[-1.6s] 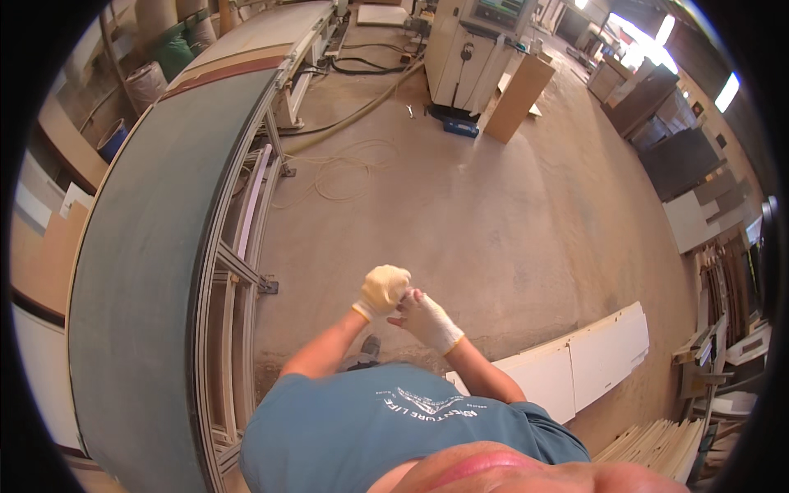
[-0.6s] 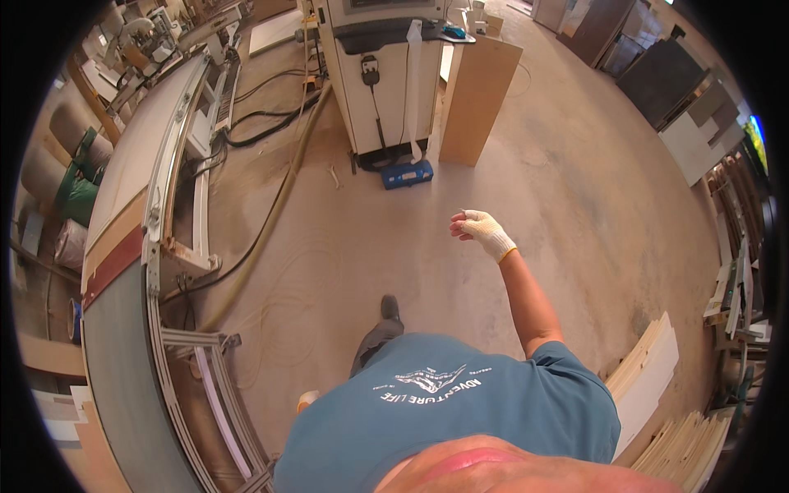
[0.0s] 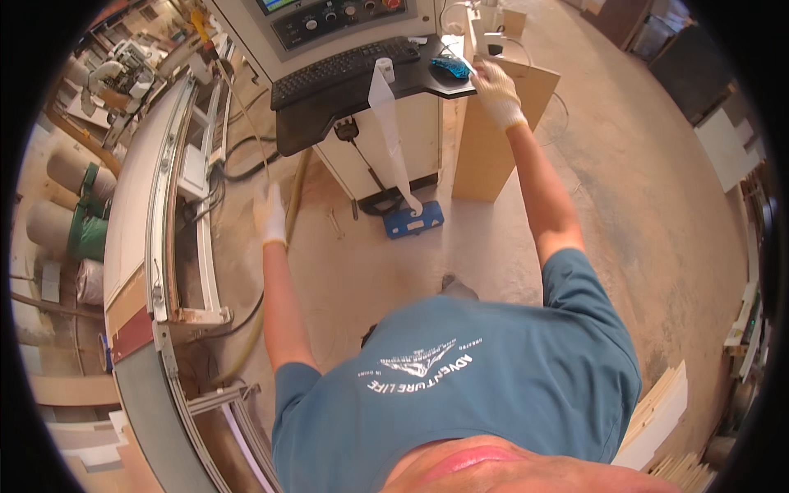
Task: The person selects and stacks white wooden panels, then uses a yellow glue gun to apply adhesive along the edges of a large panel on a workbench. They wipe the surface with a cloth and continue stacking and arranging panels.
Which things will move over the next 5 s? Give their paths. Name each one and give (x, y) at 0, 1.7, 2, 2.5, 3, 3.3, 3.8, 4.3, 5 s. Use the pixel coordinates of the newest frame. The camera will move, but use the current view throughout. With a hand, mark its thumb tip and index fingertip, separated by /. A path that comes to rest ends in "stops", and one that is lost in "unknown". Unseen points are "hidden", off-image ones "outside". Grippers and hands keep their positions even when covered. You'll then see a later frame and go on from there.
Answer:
yellow air blow gun: (201, 27) (201, 27) (201, 27) (201, 27) (201, 27) (201, 27) (201, 27) (191, 12) (237, 142)
thin translucent air hose: (247, 117) (247, 117) (247, 117) (247, 117) (247, 117) (247, 117) (247, 117) (242, 161) (241, 197)
small white printed label: hidden hidden hidden hidden (409, 155) (351, 101) outside hidden hidden
white label roll with trailing paper strip: (385, 111) (385, 111) (385, 111) (378, 99) (380, 105) (379, 85) (379, 85) hidden hidden
left hand: (276, 179)/(268, 176) (283, 130)/(269, 132) (281, 128)/(267, 133) (392, 154)/(380, 156) (390, 151)/(388, 156) (373, 210)/(374, 207) (236, 139)/(238, 143) (222, 40)/(223, 43) (214, 205)/(215, 210)
right hand: (471, 74)/(472, 66) (439, 79)/(434, 65) (445, 76)/(438, 59) (403, 151)/(400, 139) (421, 147)/(421, 145) (364, 94)/(372, 95) (250, 3)/(268, 4) (199, 48)/(213, 31) (242, 155)/(244, 156)

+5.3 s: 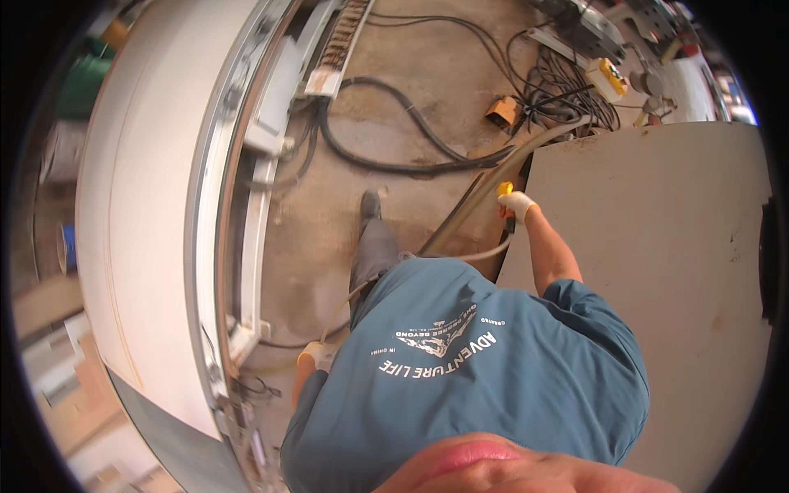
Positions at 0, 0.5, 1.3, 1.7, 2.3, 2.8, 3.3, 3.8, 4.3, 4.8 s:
yellow air blow gun: (505, 192) (541, 91) outside outside outside outside outside outside outside outside
thin translucent air hose: (483, 255) (421, 116) (493, 4) outside outside outside outside outside outside outside
left hand: (328, 339)/(330, 344) (345, 135)/(342, 143) (412, 25)/(409, 31) outside outside outside outside outside outside outside
right hand: (497, 198)/(498, 202) (528, 103)/(525, 108) outside outside outside outside outside outside outside outside

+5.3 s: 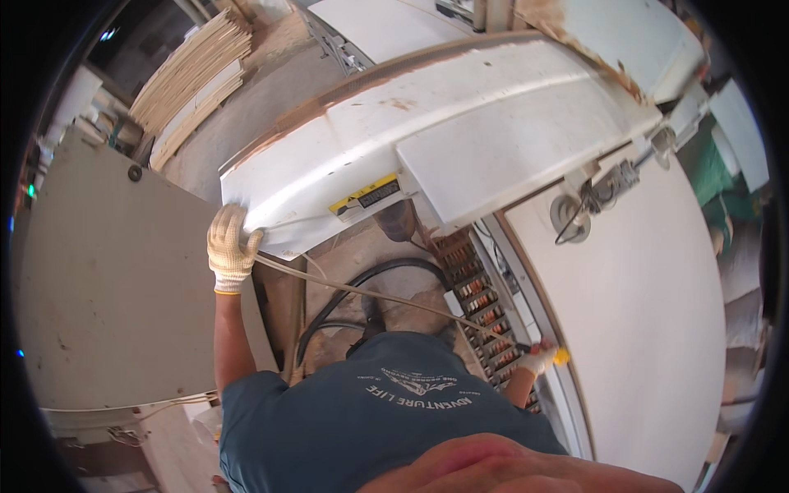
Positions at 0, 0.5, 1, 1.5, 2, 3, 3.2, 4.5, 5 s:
yellow air blow gun: (558, 357) (536, 297) (520, 275) (503, 263) (503, 250) (496, 237) (475, 244) (479, 214) (453, 223)
thin translucent air hose: (376, 296) (346, 301) (331, 327) (319, 315) (309, 298) (326, 310) (322, 306) (349, 281) (350, 299)
left hand: (257, 230)/(242, 209) (259, 222)/(252, 208) (246, 222)/(244, 204) (245, 225)/(243, 206) (243, 227)/(239, 208) (238, 223)/(240, 206) (238, 216)/(239, 198) (254, 206)/(242, 186) (260, 204)/(246, 184)
right hand: (558, 346)/(552, 342) (531, 288)/(526, 289) (514, 266)/(508, 268) (490, 260)/(483, 261) (495, 240)/(494, 241) (480, 235)/(477, 238) (463, 245)/(460, 245) (468, 207)/(469, 205) (439, 219)/(436, 220)

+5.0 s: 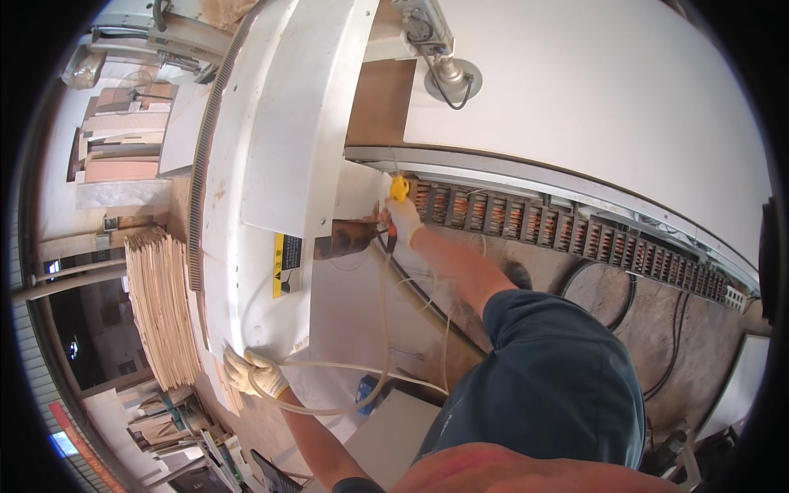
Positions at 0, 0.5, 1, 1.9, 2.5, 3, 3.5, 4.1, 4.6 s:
yellow air blow gun: (399, 189) (572, 235) (659, 286) (669, 367) (572, 369) (550, 351) (636, 314) (547, 199) (636, 192)
thin translucent air hose: (385, 339) (480, 355) (569, 383) (621, 431) (498, 274) (514, 276) (599, 384) hidden hidden
left hand: (245, 351)/(225, 347) (237, 327)/(223, 323) (415, 335)/(409, 326) (488, 296)/(481, 293) (500, 269)/(500, 270) (497, 268)/(492, 266) (437, 182)/(442, 181) (434, 148)/(441, 152) (423, 144)/(432, 149)
right hand: (386, 199)/(385, 202) (557, 243)/(551, 246) (654, 301)/(649, 298) (662, 374)/(664, 373) (569, 379)/(565, 381) (551, 364)/(550, 359) (624, 324)/(621, 324) (549, 217)/(556, 209) (633, 205)/(632, 206)

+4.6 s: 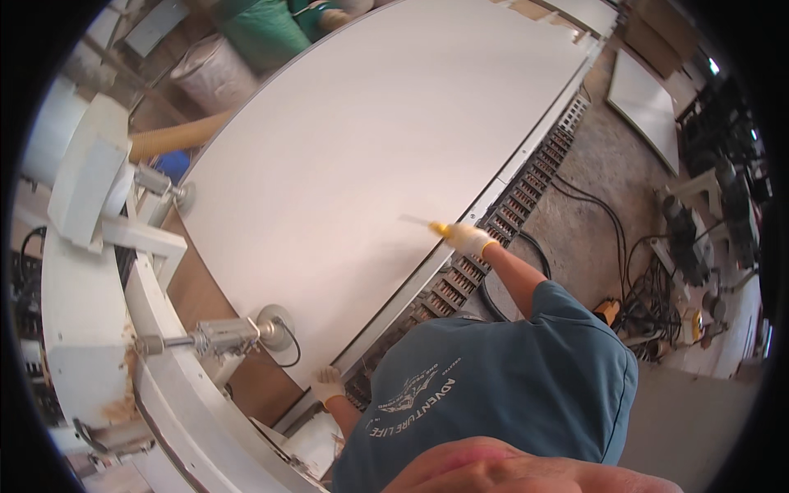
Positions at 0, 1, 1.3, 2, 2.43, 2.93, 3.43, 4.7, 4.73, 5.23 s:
yellow air blow gun: (440, 229) (465, 303) (407, 315) (464, 308) (508, 300) (561, 301) (556, 282) (651, 110) (649, 107) (562, 91)
thin translucent air hose: hidden hidden hidden hidden (522, 367) (534, 375) hidden (674, 157) (672, 150) (616, 116)
left hand: (309, 372)/(317, 367) (320, 371)/(311, 368) (292, 383)/(295, 375) (299, 381)/(301, 375) (312, 371)/(320, 370) (303, 370)/(311, 369) (384, 292)/(390, 293) (666, 148)/(664, 149) (662, 138)/(661, 138) (560, 84)/(566, 88)
right hand: (448, 241)/(449, 239) (471, 320)/(469, 320) (412, 327)/(411, 327) (461, 322)/(462, 321) (506, 316)/(505, 316) (551, 311)/(553, 310) (561, 295)/(557, 287) (654, 114)/(650, 119) (651, 112)/(648, 115) (593, 66)/(594, 71)

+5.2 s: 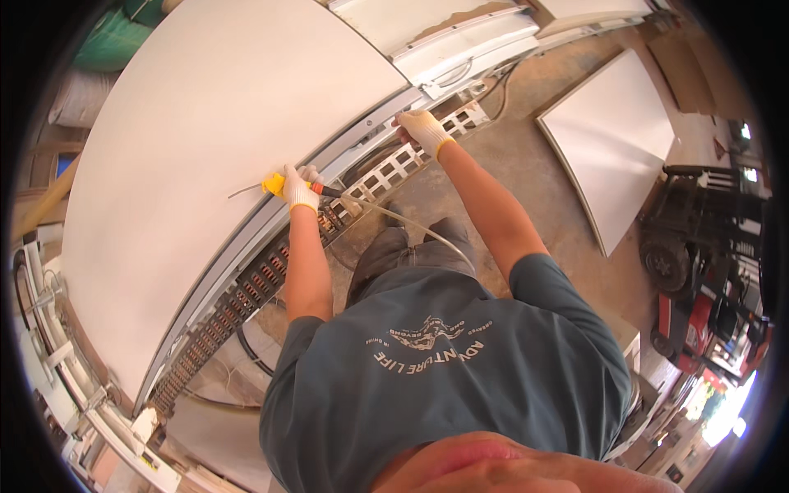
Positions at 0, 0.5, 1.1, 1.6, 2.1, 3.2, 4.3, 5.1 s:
yellow air blow gun: (276, 185) (270, 201) (372, 134) (396, 135) (385, 120) (238, 272) (228, 426) (197, 436)
thin translucent air hose: (413, 223) (401, 198) (484, 125) (494, 102) (490, 106) (291, 376) (250, 435) (201, 440)
left hand: (287, 164)/(302, 167) (280, 179)/(288, 183) (379, 115)/(393, 117) (401, 114)/(405, 121) (398, 101)/(407, 103) (356, 375)/(356, 370) (287, 462)/(288, 458) (276, 468)/(279, 465)
right hand: (398, 115)/(395, 128) (378, 102)/(376, 116) (382, 97)/(399, 104) (391, 93)/(397, 105) (398, 104)/(402, 106) (245, 279)/(245, 265) (231, 428)/(229, 420) (201, 440)/(200, 434)

